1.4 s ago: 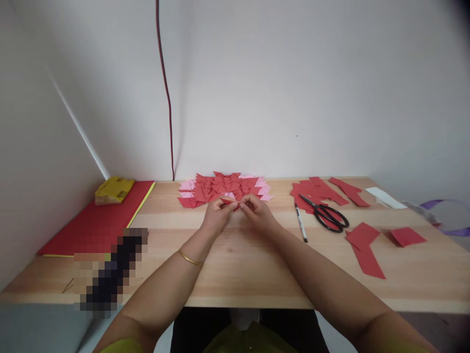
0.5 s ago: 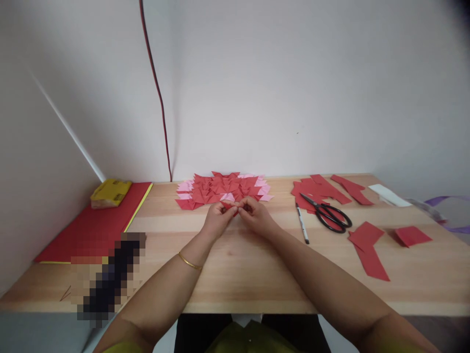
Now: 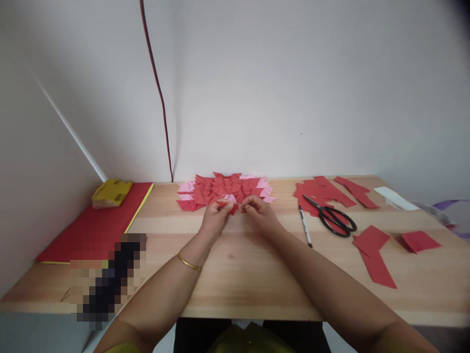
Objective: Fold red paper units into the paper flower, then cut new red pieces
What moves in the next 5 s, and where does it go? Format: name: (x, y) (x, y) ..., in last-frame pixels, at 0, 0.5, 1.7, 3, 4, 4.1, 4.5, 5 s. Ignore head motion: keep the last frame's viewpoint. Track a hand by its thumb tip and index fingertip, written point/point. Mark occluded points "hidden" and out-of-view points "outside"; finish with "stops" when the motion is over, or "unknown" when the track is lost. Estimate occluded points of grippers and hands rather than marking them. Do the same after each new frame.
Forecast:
left hand: (235, 203)/(233, 207) (237, 206)/(237, 210) (238, 208)/(236, 211) (236, 206)/(234, 207) (238, 210)/(238, 207) (237, 210)/(236, 207) (241, 211)/(238, 208) (238, 208)/(235, 212)
right hand: (245, 206)/(244, 208) (241, 208)/(240, 213) (240, 212)/(242, 215) (238, 217)/(241, 205) (243, 209)/(242, 208) (241, 212)/(240, 210) stops

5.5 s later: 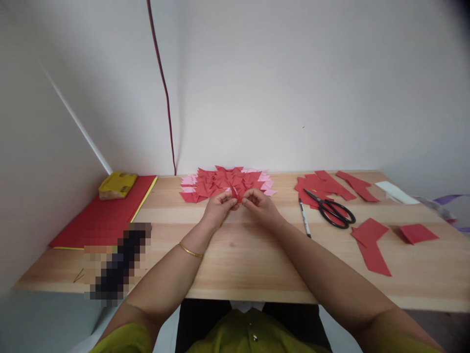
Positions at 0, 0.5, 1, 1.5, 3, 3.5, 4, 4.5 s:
small folded red paper unit: (238, 198) (241, 199) (241, 202) (241, 202) (242, 205) stops
left hand: (240, 200)/(238, 197) (244, 205)/(244, 203) (243, 202)/(239, 205) stops

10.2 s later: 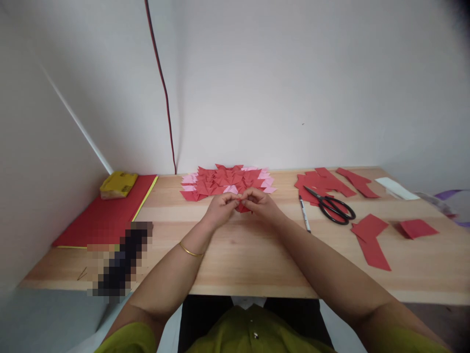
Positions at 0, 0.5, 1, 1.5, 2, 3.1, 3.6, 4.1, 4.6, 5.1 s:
right hand: (242, 201)/(243, 200) (241, 201)/(242, 201) (241, 201)/(243, 200) (241, 203)/(245, 204) (242, 199)/(245, 201) (242, 199)/(243, 203) (248, 191)/(242, 195) (243, 199)/(242, 201) stops

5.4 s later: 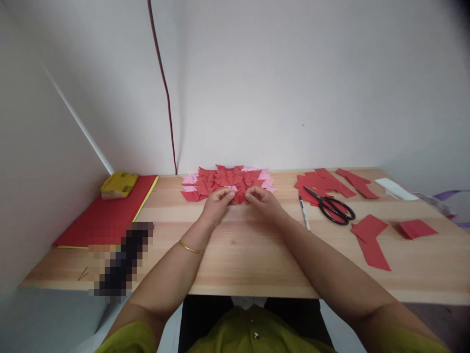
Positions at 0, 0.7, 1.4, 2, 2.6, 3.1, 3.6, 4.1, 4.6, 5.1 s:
small folded red paper unit: (239, 197) (242, 203) (245, 206) (244, 206) (244, 201) (242, 195) (241, 199) (241, 201) (239, 202) (241, 198)
left hand: (236, 192)/(237, 194) (242, 201)/(242, 203) (243, 202)/(244, 204) (244, 201)/(243, 203) (243, 201)/(248, 199) (240, 197)/(236, 190) (240, 197)/(240, 200) stops

